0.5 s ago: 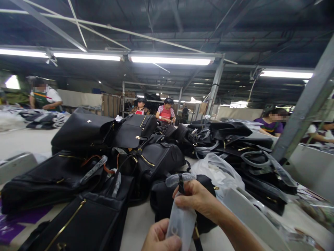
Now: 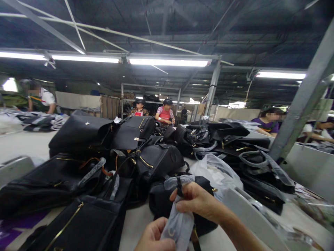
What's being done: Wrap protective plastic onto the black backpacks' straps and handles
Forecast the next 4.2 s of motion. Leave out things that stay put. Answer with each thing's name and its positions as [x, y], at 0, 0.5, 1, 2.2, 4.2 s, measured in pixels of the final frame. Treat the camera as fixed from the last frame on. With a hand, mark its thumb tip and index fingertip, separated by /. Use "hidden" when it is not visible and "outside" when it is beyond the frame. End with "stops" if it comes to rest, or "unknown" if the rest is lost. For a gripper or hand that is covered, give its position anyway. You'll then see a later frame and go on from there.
translucent plastic wrapping sheet: [179, 223] [180, 224] [174, 214] [171, 217] [170, 202]
left hand: [197, 242]/[197, 234] [201, 226]/[199, 225] [196, 220]/[197, 224] [190, 212]/[194, 220] [193, 202]/[194, 199]
right hand: [197, 210]/[191, 201] [196, 211]/[190, 201] [203, 219]/[187, 191] [190, 190]/[190, 193] [191, 193]/[192, 196]

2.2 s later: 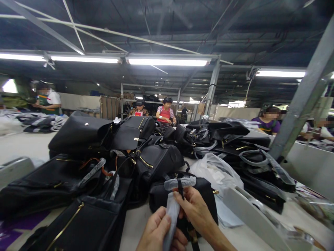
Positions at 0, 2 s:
translucent plastic wrapping sheet: [171, 218] [170, 202]
left hand: [189, 212]/[194, 220] [193, 202]/[194, 199]

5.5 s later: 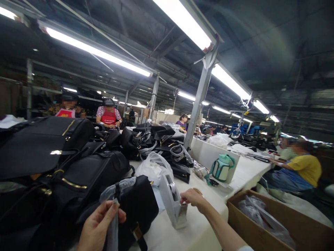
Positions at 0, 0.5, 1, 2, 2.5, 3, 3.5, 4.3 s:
translucent plastic wrapping sheet: [113, 227] [113, 230] [106, 244] [110, 240] [115, 238] [117, 242] [116, 243] [110, 248]
piece of clear tape: [181, 201] [189, 204] [174, 208] [117, 222] [117, 220] [113, 222] stops
left hand: [140, 203]/[138, 209] [139, 202]/[138, 210] [139, 203]/[140, 215] [133, 209]/[140, 224] [136, 210]/[139, 210] [137, 215]/[134, 210] [137, 212]/[132, 225] [139, 213]/[136, 221]
right hand: [196, 194]/[199, 198] [206, 203]/[210, 207] unknown

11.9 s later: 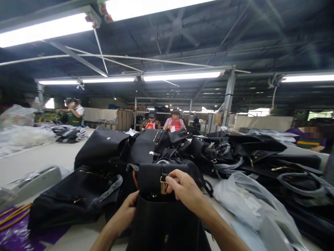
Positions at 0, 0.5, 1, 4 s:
black backpack with gold buckle: [166, 209] [169, 209] [164, 211] [164, 194]
left hand: [173, 210]/[174, 202] [178, 215]/[180, 196] [178, 195]/[175, 204] [176, 185]/[170, 195]
right hand: [187, 178]/[185, 181] [208, 221]/[201, 218] [191, 224]/[183, 231] unknown

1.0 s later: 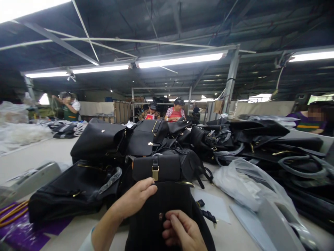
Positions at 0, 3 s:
black backpack with gold buckle: [163, 202] [162, 186]
left hand: [177, 186]/[174, 195] [174, 176]/[169, 186]

